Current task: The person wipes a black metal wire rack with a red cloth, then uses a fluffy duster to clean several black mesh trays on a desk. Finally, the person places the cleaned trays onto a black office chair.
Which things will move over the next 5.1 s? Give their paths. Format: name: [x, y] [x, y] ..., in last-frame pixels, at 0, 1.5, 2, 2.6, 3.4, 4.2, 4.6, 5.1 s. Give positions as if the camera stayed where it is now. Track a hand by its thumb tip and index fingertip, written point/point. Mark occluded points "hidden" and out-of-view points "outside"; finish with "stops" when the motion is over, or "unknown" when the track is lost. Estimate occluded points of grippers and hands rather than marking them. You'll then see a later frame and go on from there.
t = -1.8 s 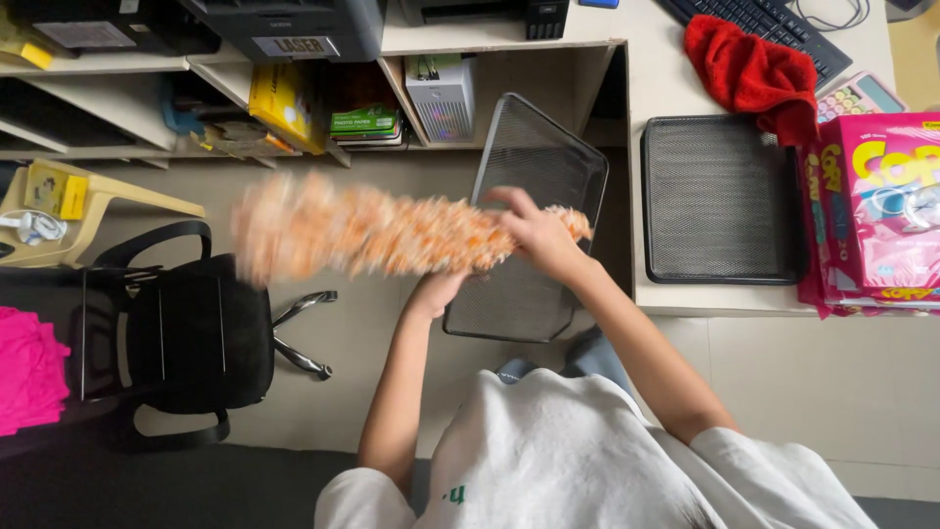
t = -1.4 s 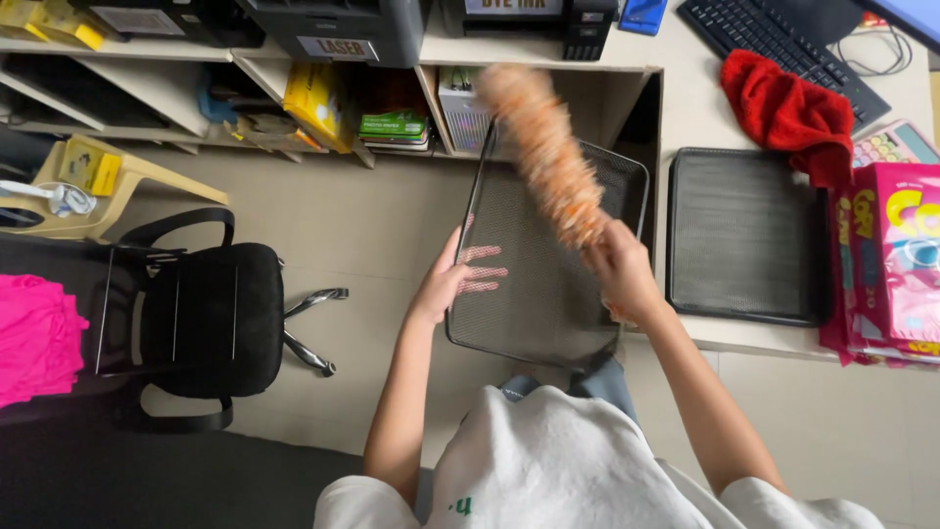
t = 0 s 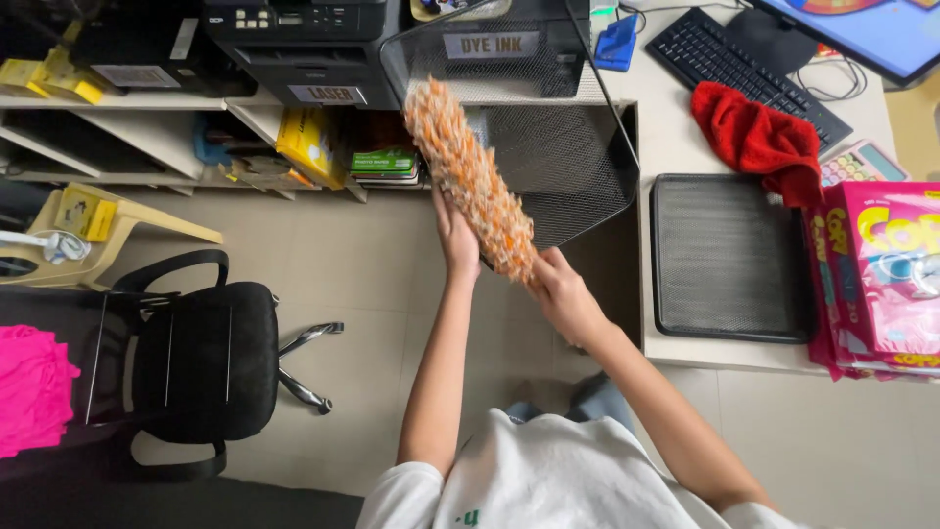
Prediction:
orange and white fluffy duster: [470, 184] [501, 208] [580, 202] [604, 156] [567, 181] [638, 149] [549, 219] [603, 222]
black mesh tray: [526, 125] [540, 178] [495, 168] [535, 204] [514, 218] [514, 202] [535, 198] [585, 191]
left hand: [449, 197]/[444, 175] [488, 221]/[474, 198] [450, 217]/[437, 192] [455, 242]/[454, 223] [470, 236]/[478, 206] [443, 245]/[454, 221] [457, 225]/[463, 198] [520, 193]/[520, 161]
right hand: [530, 283]/[522, 262] [559, 310]/[552, 275] [623, 294]/[620, 272] [610, 263]/[622, 226] [595, 283]/[591, 273] [624, 258]/[619, 251] [605, 312]/[604, 295] [639, 332]/[639, 328]

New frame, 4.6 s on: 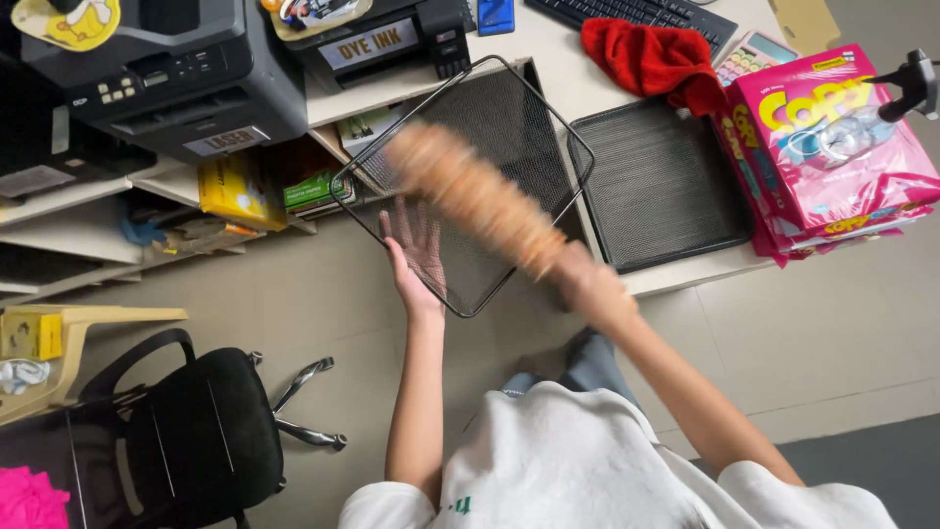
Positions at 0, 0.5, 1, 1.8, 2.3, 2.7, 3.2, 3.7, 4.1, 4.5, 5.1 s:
orange and white fluffy duster: [477, 203] [531, 189] [693, 175] [742, 147] [722, 133] [659, 166] [658, 201] [652, 216] [613, 213] [489, 166] [560, 123]
black mesh tray: [463, 184] [517, 156] [627, 6] [620, 46] [630, 46] stops
black mesh tray: [661, 184] [661, 184] [661, 184] [661, 184] [661, 184] [662, 211] [662, 217] [656, 228] [616, 221] [552, 209] [446, 230]
left hand: [387, 240]/[386, 210] [438, 188]/[429, 156] [613, 101]/[613, 67] [674, 79]/[682, 54] [643, 113]/[645, 96] [588, 225]/[572, 212] [581, 228]/[573, 217] [582, 239]/[571, 231] [544, 220]/[533, 205] [466, 218]/[455, 197] [380, 251]/[367, 224]
right hand: [560, 276]/[553, 260] [599, 283]/[597, 280] [707, 247]/[710, 227] [764, 220]/[767, 201] [747, 204]/[752, 180] [707, 241]/[700, 199] [703, 281]/[699, 241] [684, 302]/[689, 265] [638, 312]/[638, 283] [553, 269]/[542, 254] [567, 228]/[588, 199]

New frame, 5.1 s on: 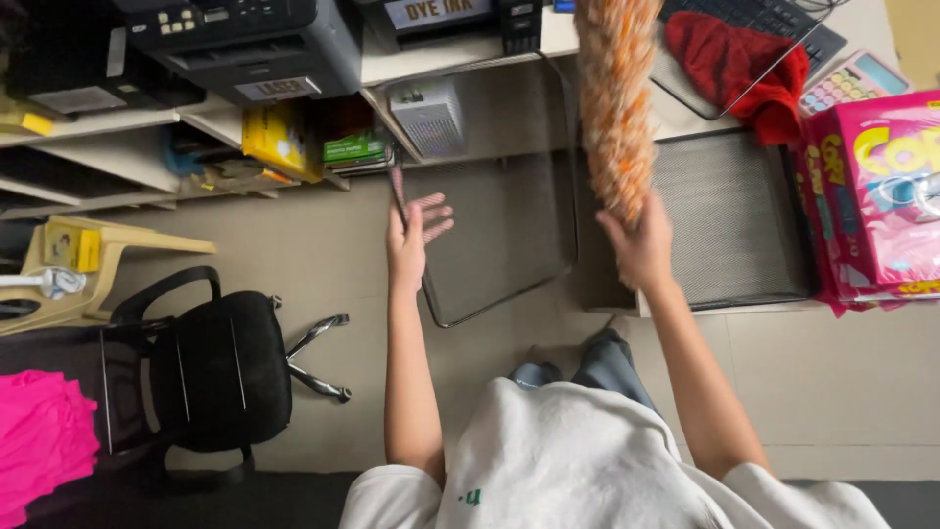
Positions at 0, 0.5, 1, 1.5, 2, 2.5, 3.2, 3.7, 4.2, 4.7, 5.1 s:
orange and white fluffy duster: [617, 103] [473, 162] [551, 121] [586, 111] [469, 237] [454, 204] [491, 157] [528, 161] [533, 160] [575, 135] [562, 107]
black mesh tray: [482, 191] [495, 289] [461, 228] [469, 184] [414, 119] [470, 144] [514, 163] [525, 183] [516, 181] [475, 141] [489, 152]
left hand: [412, 204]/[403, 176] [487, 250]/[501, 225] [454, 189]/[449, 163] [410, 222]/[415, 207] [359, 184]/[357, 163] [410, 191]/[416, 174] [468, 188]/[457, 167] [482, 207]/[465, 180] [475, 215]/[455, 185] [442, 193]/[411, 161] [451, 203]/[428, 174]
right hand: [602, 213]/[631, 187] [568, 229]/[566, 174] [559, 213]/[558, 203] [589, 206]/[615, 182] [564, 306]/[545, 278] [527, 287]/[513, 259] [541, 260]/[532, 230] [562, 247]/[558, 238] [572, 256]/[565, 229] [592, 235]/[594, 212] [579, 223]/[579, 189]

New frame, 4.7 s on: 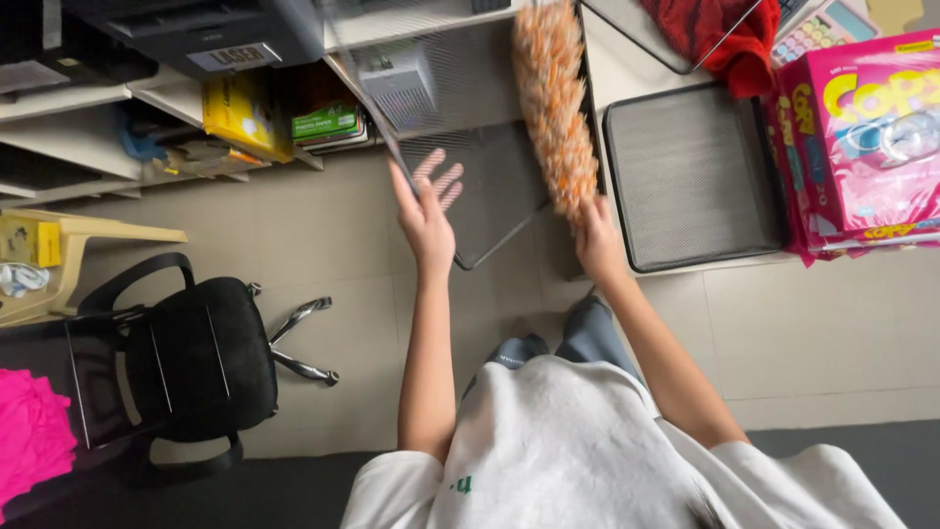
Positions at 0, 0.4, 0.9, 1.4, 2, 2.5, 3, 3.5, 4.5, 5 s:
orange and white fluffy duster: [558, 115] [543, 86] [560, 118] [565, 83] [488, 192] [596, 128] [513, 149] [477, 208] [765, 118] [771, 116]
black mesh tray: [455, 125] [470, 136] [452, 156] [510, 185] [512, 188] [498, 184] [491, 165] [509, 128] outside [676, 0]
left hand: [424, 181]/[390, 150] [434, 191]/[408, 162] [398, 207]/[379, 182] [426, 202]/[436, 184] [443, 196]/[445, 173] [432, 231]/[446, 206] [407, 210]/[410, 181] [435, 180]/[433, 142] [721, 29]/outside [697, 65]/[713, 37]
right hand: [579, 218]/[580, 194] [566, 206]/[565, 171] [605, 220]/[604, 192] [577, 206]/[595, 167] [578, 264]/[570, 241] [614, 208]/[610, 198] [573, 245]/[575, 233] [570, 287]/[563, 265] [765, 189]/[770, 171] [771, 185]/[778, 169]

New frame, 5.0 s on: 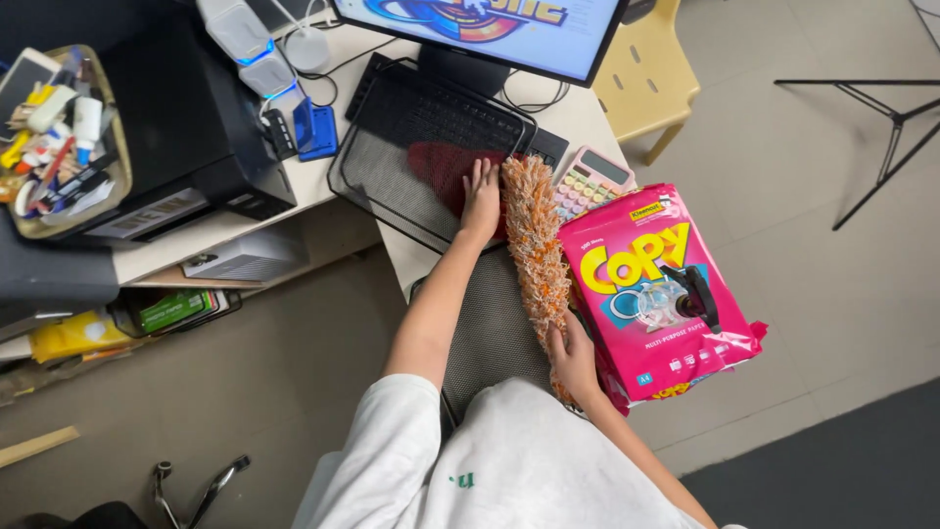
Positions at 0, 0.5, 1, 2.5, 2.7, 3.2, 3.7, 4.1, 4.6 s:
orange and white fluffy duster: [539, 257] [527, 255] [456, 306] [307, 290] [273, 304] [169, 504] [236, 331] [190, 389] [178, 434]
black mesh tray: [492, 331] [492, 331] [503, 333] [270, 455] [240, 488] outside [218, 479] [211, 464] [240, 451]
left hand: [486, 189]/[492, 162] [482, 237]/[482, 211] [436, 342]/[417, 327] [224, 469]/[251, 437] [204, 522]/[232, 478] outside/[213, 464] [198, 476]/[210, 437] [224, 493]/[215, 439] [217, 459]/[229, 419]
right hand: [553, 327]/[557, 307] [545, 340]/[553, 307] [516, 386]/[503, 342] [375, 379]/[373, 362] [333, 371]/[337, 342] [272, 410]/[248, 408] [295, 397]/[291, 365] [273, 466]/[243, 436] [301, 493]/[255, 467]

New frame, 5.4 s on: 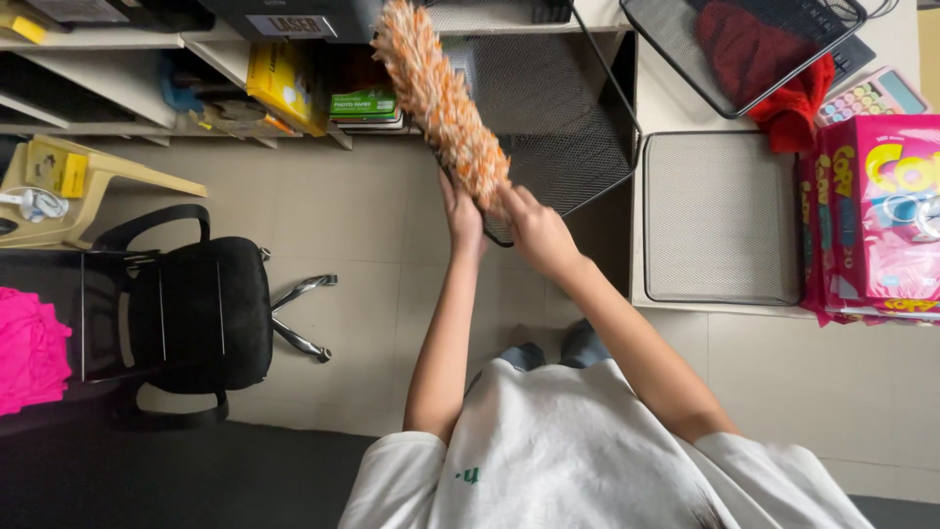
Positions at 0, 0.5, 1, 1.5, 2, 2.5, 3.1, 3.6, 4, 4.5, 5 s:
orange and white fluffy duster: [445, 110] [460, 174] [545, 117] [492, 138] [578, 122] [545, 129] [569, 100] [645, 64] [608, 74] [549, 100] [690, 40]
black mesh tray: [536, 118] [490, 107] [525, 140] [524, 153] [504, 154] [487, 132] [475, 111] [500, 131] [547, 133] [600, 149] [599, 83]
left hand: [455, 171]/[443, 155] [441, 172]/[425, 160] [475, 181]/[460, 155] [475, 195]/[461, 169] [462, 206]/[443, 176] [456, 202]/[436, 171] [436, 187]/[416, 153] [440, 206]/[423, 173] [458, 184]/[457, 161] [497, 109]/[500, 97] [537, 121]/[549, 99]
right hand: [512, 214]/[503, 180] [539, 277]/[519, 238] [566, 207]/[568, 181] [555, 247]/[552, 211] [599, 226]/[598, 188] [560, 252]/[561, 217] [581, 226]/[587, 188] [631, 158]/[654, 128] [623, 175]/[641, 136] [626, 216]/[641, 166] [697, 151]/[700, 116]

